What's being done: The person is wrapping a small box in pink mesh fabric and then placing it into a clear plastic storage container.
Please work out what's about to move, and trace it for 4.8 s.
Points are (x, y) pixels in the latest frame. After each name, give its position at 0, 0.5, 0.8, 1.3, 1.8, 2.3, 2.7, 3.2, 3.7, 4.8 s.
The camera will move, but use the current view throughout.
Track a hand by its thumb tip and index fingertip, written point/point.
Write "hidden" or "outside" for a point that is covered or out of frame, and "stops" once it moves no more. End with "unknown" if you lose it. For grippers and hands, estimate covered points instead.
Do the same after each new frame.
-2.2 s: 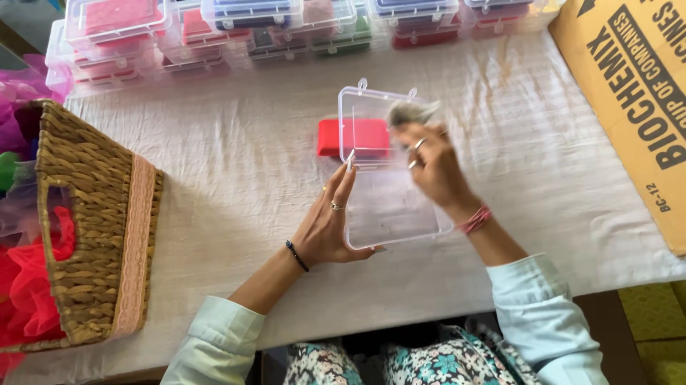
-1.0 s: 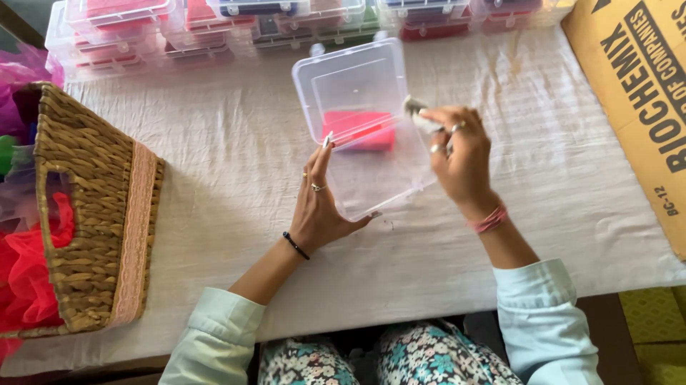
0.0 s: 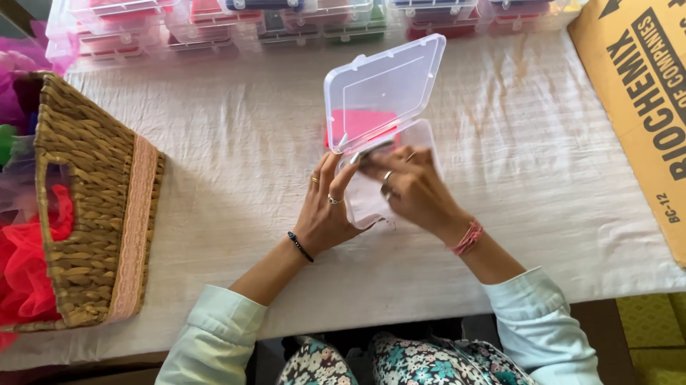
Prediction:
clear plastic hinged container: (384, 141) (388, 144) (388, 152) (380, 144) (382, 142) (394, 149) (384, 154) (386, 157) (394, 157) (337, 127)
off-white wiping cloth: (372, 155) (413, 131) (359, 160) (373, 164) (390, 144) (363, 193) (407, 137) (400, 158) (360, 199) (377, 109)
left hand: (380, 215)/(352, 160) (382, 215)/(354, 163) (379, 212)/(352, 165) (380, 218)/(331, 149) (379, 214)/(340, 157) (371, 198)/(348, 162) (380, 209)/(344, 156) (378, 209)/(347, 160) (371, 197)/(343, 155) (315, 171)/(303, 151)
right hand: (385, 179)/(360, 166) (435, 142)/(420, 122) (366, 188)/(354, 164) (383, 188)/(368, 175) (397, 166)/(380, 158) (366, 221)/(357, 213) (411, 159)/(402, 143) (402, 172)/(402, 169) (373, 212)/(368, 206) (372, 168)/(372, 163)

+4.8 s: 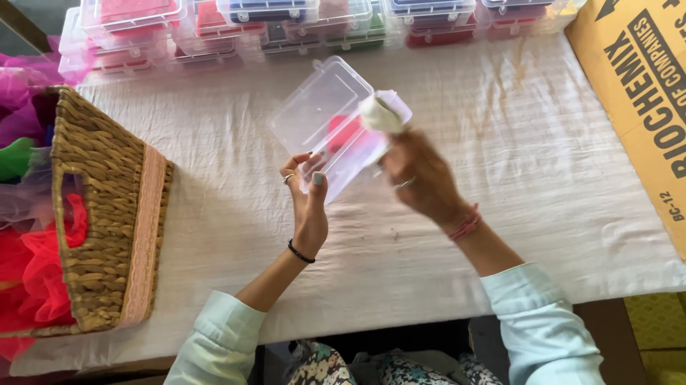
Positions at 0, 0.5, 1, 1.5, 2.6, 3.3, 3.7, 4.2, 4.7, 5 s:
clear plastic hinged container: (341, 134) (342, 124) (339, 136) (349, 136) (320, 118) (323, 121) (321, 131) (325, 136) (336, 128) (312, 133)
off-white wiping cloth: (381, 115) (389, 132) (352, 93) (382, 87) (375, 131) (338, 146) (357, 140) (366, 139) (367, 146) (329, 167)
left hand: (320, 177)/(308, 157) (274, 171)/(331, 147) (283, 173)/(343, 161) (312, 177)/(355, 165) (331, 175)/(315, 171) (324, 198)/(315, 183) (340, 183)/(330, 189) (321, 170)/(308, 191) (318, 172)/(313, 172) (316, 183)/(315, 163)
right hand: (376, 173)/(376, 169) (368, 177)/(373, 166) (347, 150)/(328, 125) (381, 115)/(384, 71) (393, 134)/(372, 132) (335, 194)/(329, 175) (350, 174)/(351, 164) (378, 162)/(383, 154) (362, 163)/(364, 133) (346, 185)/(333, 166)

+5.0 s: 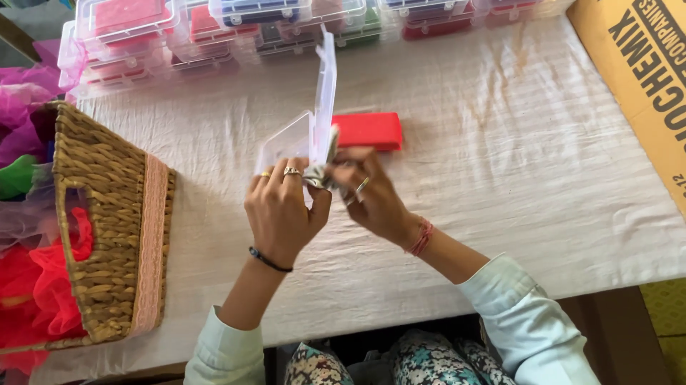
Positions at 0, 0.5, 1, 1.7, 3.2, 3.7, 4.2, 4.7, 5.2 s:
clear plastic hinged container: (305, 134) (300, 121) (303, 138) (307, 142) (305, 151) (315, 155) (313, 137) (354, 162) (262, 157)
off-white wiping cloth: (325, 167) (361, 120) (347, 119) (363, 111) (337, 138) (337, 120) (327, 135) (344, 129) (476, 100)
left hand: (312, 184)/(311, 164) (298, 179)/(289, 187) (264, 163)/(280, 188) (248, 162)/(269, 188) (267, 171)/(294, 156) (271, 172)/(297, 160) (305, 186)/(309, 149) (340, 206)/(347, 175) (294, 162)/(291, 147)
right hand: (343, 184)/(328, 166) (374, 142)/(361, 126) (365, 145)/(351, 131) (371, 152)/(367, 110) (346, 160)/(329, 147) (357, 156)/(328, 145) (359, 157)/(320, 150) (359, 149)/(341, 137) (464, 109)/(466, 83)

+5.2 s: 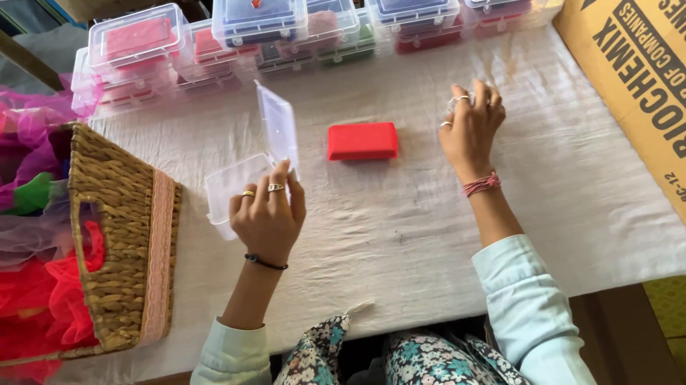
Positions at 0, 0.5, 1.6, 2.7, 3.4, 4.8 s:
clear plastic hinged container: (257, 171) (277, 176) (266, 152) (266, 152) (266, 152) (373, 129)
red folded fabric block: (362, 141) (356, 143) (350, 147) (370, 153) (376, 171) (400, 148)
off-white wiping cloth: (463, 107) (485, 120) stops
left hand: (291, 174)/(287, 160) (318, 192)/(306, 179) (372, 222)/(372, 206) (356, 172)/(346, 150) (365, 186)/(351, 156) (340, 175)/(321, 162)
right hand: (453, 116)/(453, 92) (370, 131)/(388, 124) (358, 146)/(357, 125) (379, 165)/(380, 138) (412, 186)/(368, 161) (397, 166)/(389, 142)

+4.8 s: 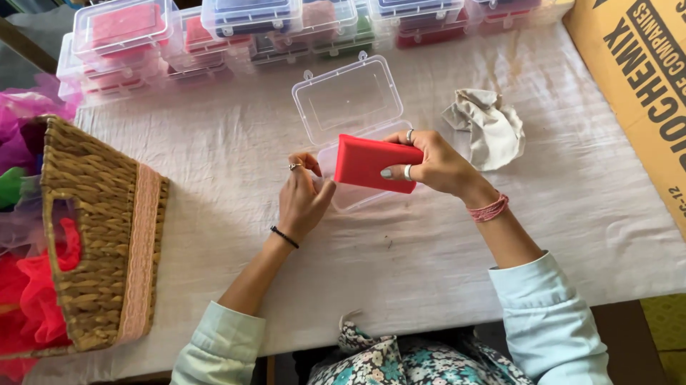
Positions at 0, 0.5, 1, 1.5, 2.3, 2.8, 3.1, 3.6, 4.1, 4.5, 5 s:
clear plastic hinged container: (357, 139) (361, 160) (362, 161) (369, 158) (365, 162) (357, 165) (352, 166) (358, 191) (358, 192) (361, 195) (355, 194)
red folded fabric block: (377, 164) (369, 191) (365, 190) (357, 196) stops
left hand: (330, 180)/(312, 166) (331, 182)/(320, 166) (334, 179)/(320, 167) (335, 180)/(330, 171) (343, 189)/(315, 152) (319, 177)/(302, 144) (297, 176)/(290, 141) (298, 190)/(325, 170) (353, 228)/(354, 184) stops
right hand: (386, 175)/(380, 150) (379, 198)/(369, 172) (375, 193)/(372, 163) (417, 136)/(429, 119) (408, 144)/(412, 129) (405, 148)/(403, 127) (408, 143)/(398, 125) (412, 139)/(403, 162) (389, 186)/(398, 181) (394, 232)/(396, 194) (396, 222)/(395, 193)

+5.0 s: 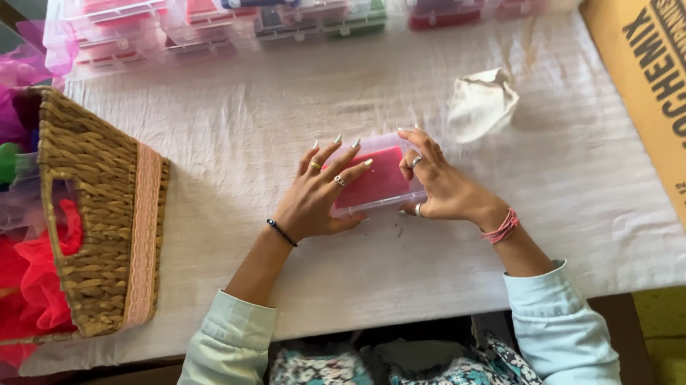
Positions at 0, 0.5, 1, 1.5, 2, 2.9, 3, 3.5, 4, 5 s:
clear plastic hinged container: (373, 176) (372, 176) (371, 174) (374, 172) (370, 175) outside outside outside stops
off-white wiping cloth: (481, 105) (481, 105) (481, 105) (481, 105) (481, 105) (481, 105) (481, 105) (481, 105) (481, 105) (480, 122)
left hand: (363, 217)/(368, 164) (360, 219)/(365, 165) (359, 217)/(365, 167) (359, 214)/(364, 168) (358, 215)/(362, 168) (345, 175)/(320, 137) (346, 175)/(320, 136) (351, 176)/(323, 134) (355, 178)/(322, 133) (352, 186)/(320, 139)
right hand: (409, 206)/(410, 176) (412, 205)/(384, 159) (404, 207)/(382, 167) (406, 218)/(383, 169) (400, 213)/(379, 178) (391, 3)/outside (388, 5)/outside (346, 17)/outside (297, 1)/outside (449, 166)/(452, 132)

